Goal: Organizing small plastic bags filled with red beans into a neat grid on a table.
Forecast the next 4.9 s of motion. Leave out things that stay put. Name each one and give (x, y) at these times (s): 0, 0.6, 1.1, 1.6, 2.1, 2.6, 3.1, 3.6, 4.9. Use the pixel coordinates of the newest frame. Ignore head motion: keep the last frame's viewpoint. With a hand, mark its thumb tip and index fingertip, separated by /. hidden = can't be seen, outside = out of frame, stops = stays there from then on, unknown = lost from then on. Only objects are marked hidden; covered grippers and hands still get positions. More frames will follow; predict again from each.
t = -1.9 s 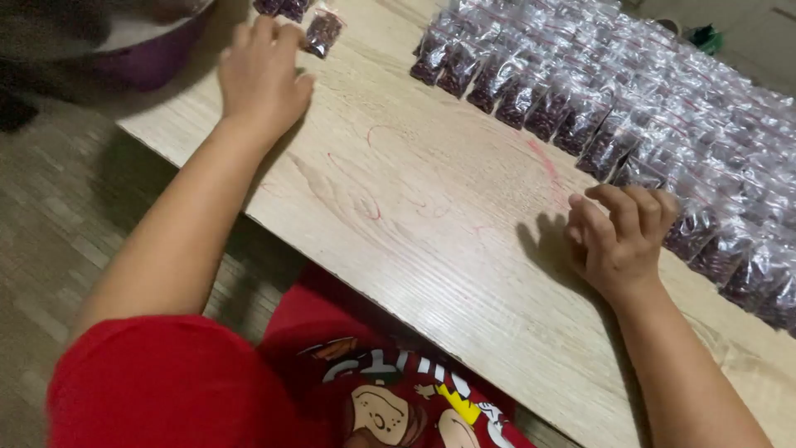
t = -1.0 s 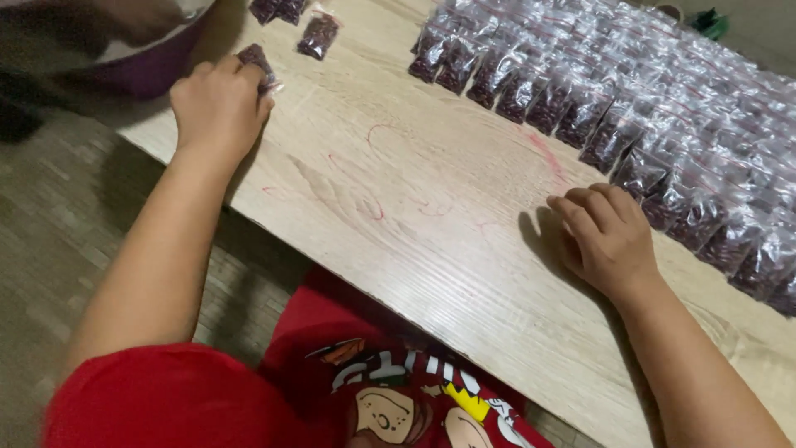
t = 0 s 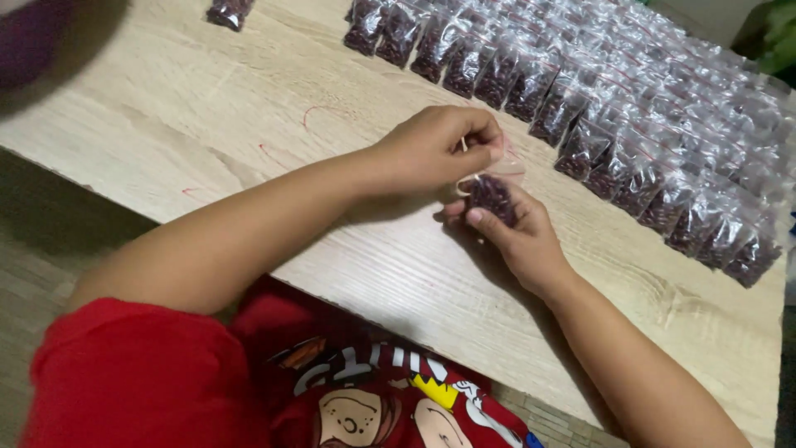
small bag of red beans: (493, 193) (518, 174) (549, 136) (553, 127) (522, 90) (522, 90) (522, 90) (522, 90) hidden
small bag of red beans: (229, 10) (229, 10) (229, 10) (229, 10) (229, 10) outside outside (281, 9) outside
left hand: (498, 187)/(494, 183) (539, 145)/(532, 152) (575, 107)/(565, 111) (545, 154)/(572, 103) outside outside outside outside (306, 1)/outside
right hand: (468, 215)/(460, 186) (490, 222)/(458, 238) (466, 241)/(451, 235) (466, 238)/(450, 234) (464, 239)/(447, 234) (460, 236)/(444, 231) (460, 235)/(443, 228) (433, 201)/(416, 200) outside

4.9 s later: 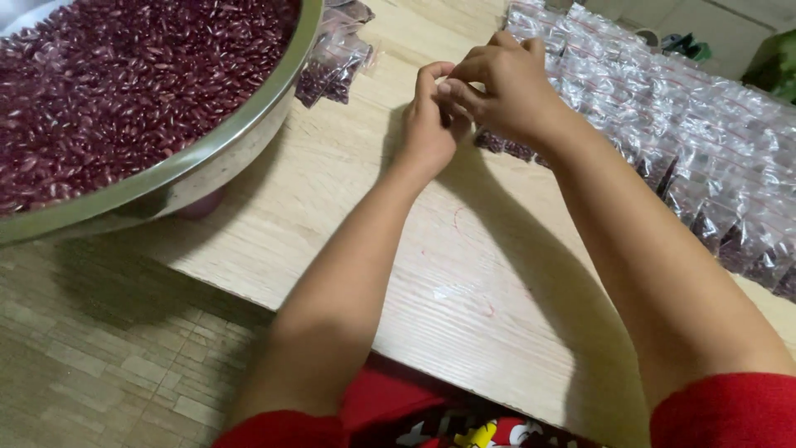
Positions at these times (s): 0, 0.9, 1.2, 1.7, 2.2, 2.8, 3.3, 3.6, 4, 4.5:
small bag of red beans: (450, 106) (569, 152) (645, 181) (646, 184) (649, 190) stops
small bag of red beans: (311, 83) (311, 83) (311, 83) (314, 76) (316, 68) (530, 191) (612, 176) (606, 171) (615, 171) (624, 171)
small bag of red beans: (338, 75) (338, 75) (338, 75) (338, 75) (338, 75) (338, 75) (338, 75) (338, 75) (344, 68) (487, 120)
left hand: (465, 117)/(452, 73) (540, 184)/(541, 155) (520, 153)/(525, 140) (364, 70)/(353, 35) (317, 86)/(315, 64) (558, 159)/(532, 142) (360, 77)/(346, 48) (352, 78)/(313, 45) (354, 82)/(331, 59) (497, 127)/(487, 111)
right hand: (441, 87)/(452, 102) (583, 142)/(582, 140) (661, 170)/(650, 168) (671, 170)/(655, 170) (661, 151)/(657, 134) (548, 195)/(553, 195) (629, 158)/(644, 169) (638, 154)/(633, 153) (641, 148)/(643, 129) (568, 153)/(566, 124)

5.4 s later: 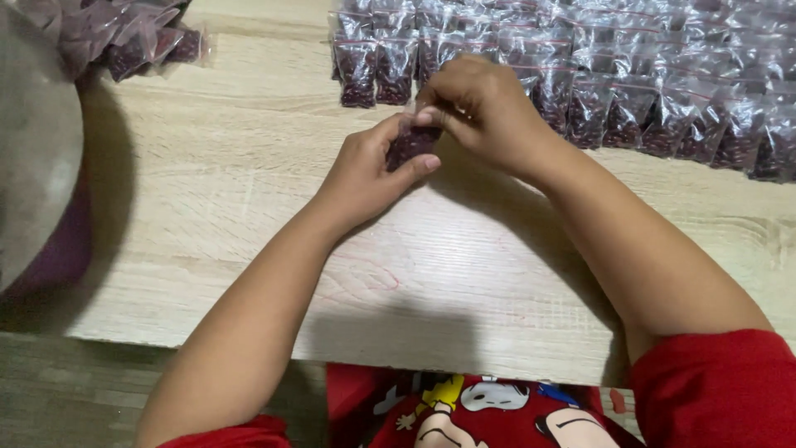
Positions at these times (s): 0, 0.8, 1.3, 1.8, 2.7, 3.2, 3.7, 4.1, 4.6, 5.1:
small bag of red beans: (412, 141) (471, 94) (475, 105) stops
small bag of red beans: hidden hidden hidden (162, 59) (410, 137) (399, 135) (436, 103) (437, 105) hidden hidden
small bag of red beans: hidden hidden hidden hidden (377, 175) (365, 199) (366, 193) (377, 191) (382, 159) (371, 134)
left hand: (437, 163)/(429, 119) (362, 109)/(367, 96) (171, 61)/(148, 36) (165, 49)/(170, 52) (406, 160)/(398, 139) (410, 160)/(405, 131) (389, 181)/(392, 142) (391, 165)/(391, 124) (396, 151)/(399, 135) (384, 148)/(389, 119)
right hand: (421, 114)/(427, 117) (493, 53)/(474, 43) (356, 199)/(349, 190) (370, 188)/(357, 178) (423, 115)/(418, 113) (417, 105)/(417, 102) (444, 74)/(447, 77) (440, 65)/(435, 53) (396, 122)/(401, 130) (373, 113)/(380, 117)

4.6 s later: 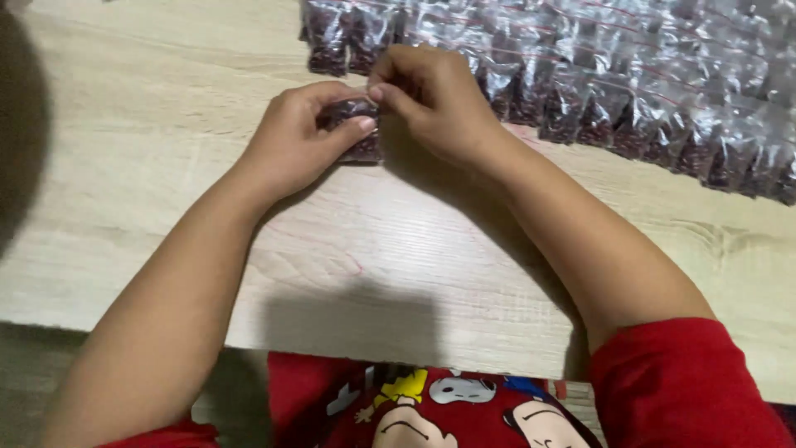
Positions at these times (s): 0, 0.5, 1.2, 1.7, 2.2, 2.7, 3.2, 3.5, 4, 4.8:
small bag of red beans: (354, 127) (347, 98) (372, 69) stops
small bag of red beans: outside outside outside outside outside outside (420, 155) (411, 174) (400, 160) (318, 68)
left hand: (371, 121)/(374, 104) (357, 116)/(365, 85) (163, 10)/outside outside outside outside (415, 116)/(412, 109) (414, 172)/(449, 131) (413, 150)/(401, 139) (303, 21)/(300, 34)
right hand: (373, 88)/(377, 97) (347, 76)/(354, 82) (311, 231)/(312, 207) (338, 296)/(309, 291) (347, 284)/(318, 278) (357, 251)/(334, 216) (369, 177)/(390, 139) (359, 217)/(366, 201) (360, 193)/(354, 185) (372, 177)/(362, 140)

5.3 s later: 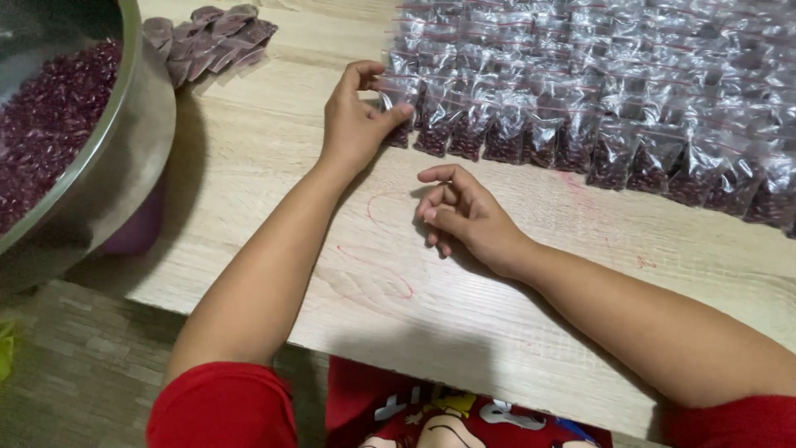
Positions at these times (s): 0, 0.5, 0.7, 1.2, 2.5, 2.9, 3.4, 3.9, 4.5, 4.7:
small bag of red beans: hidden hidden hidden hidden (612, 285) (731, 252) outside outside outside outside
small bag of red beans: hidden hidden hidden hidden (541, 267) (539, 262) (534, 262) (535, 265) (753, 290) outside
left hand: (409, 108)/(385, 71) (300, 49)/(301, 29) (237, 30)/outside (202, 27)/(212, 35) (563, 253)/(565, 238) (539, 242)/(540, 237) (540, 237)/(539, 240) (541, 241)/(538, 241) (793, 267)/(795, 271) outside
right hand: (426, 212)/(419, 182) (418, 221)/(408, 188) (415, 213)/(404, 182) (413, 216)/(403, 194) (550, 276)/(542, 241) (629, 262)/(637, 211) outside outside outside outside

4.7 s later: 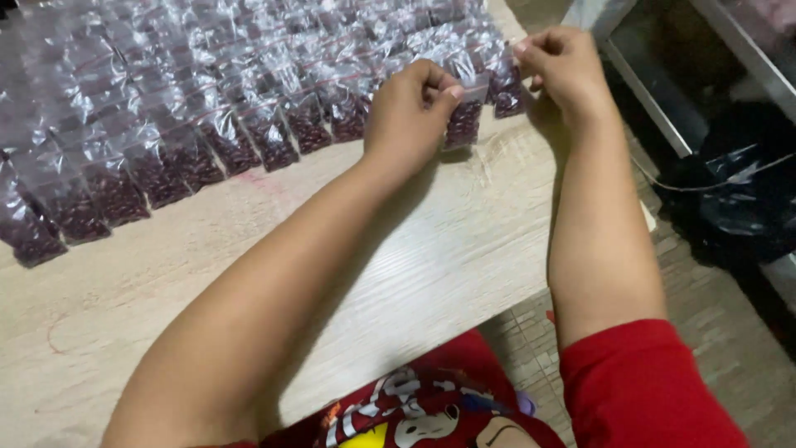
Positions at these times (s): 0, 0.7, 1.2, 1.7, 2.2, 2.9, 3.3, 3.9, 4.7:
small bag of red beans: (505, 85) (509, 86) (517, 82) (530, 80) (516, 85) (484, 96) stops
small bag of red beans: (463, 118) (479, 99) (481, 90) hidden hidden (471, 91) (471, 91) (471, 91) hidden
small bag of red beans: hidden hidden hidden hidden hidden hidden outside (306, 238) (369, 146)
small bunch of red bean bags: hidden hidden hidden hidden hidden hidden outside (274, 252) (280, 256)
left hand: (458, 88)/(455, 96) (490, 127)/(478, 73) (478, 115)/(496, 91) (496, 121)/(497, 58) (30, 170)/outside outside outside (264, 232)/(279, 240) (276, 234)/(281, 223)
right hand: (516, 43)/(516, 52) (522, 45)/(525, 55) (522, 46)/(521, 55) (535, 32)/(546, 34) (427, 76)/(438, 93) (315, 235)/(283, 216) (315, 234)/(280, 218) (319, 247)/(271, 188) (368, 132)/(369, 133)

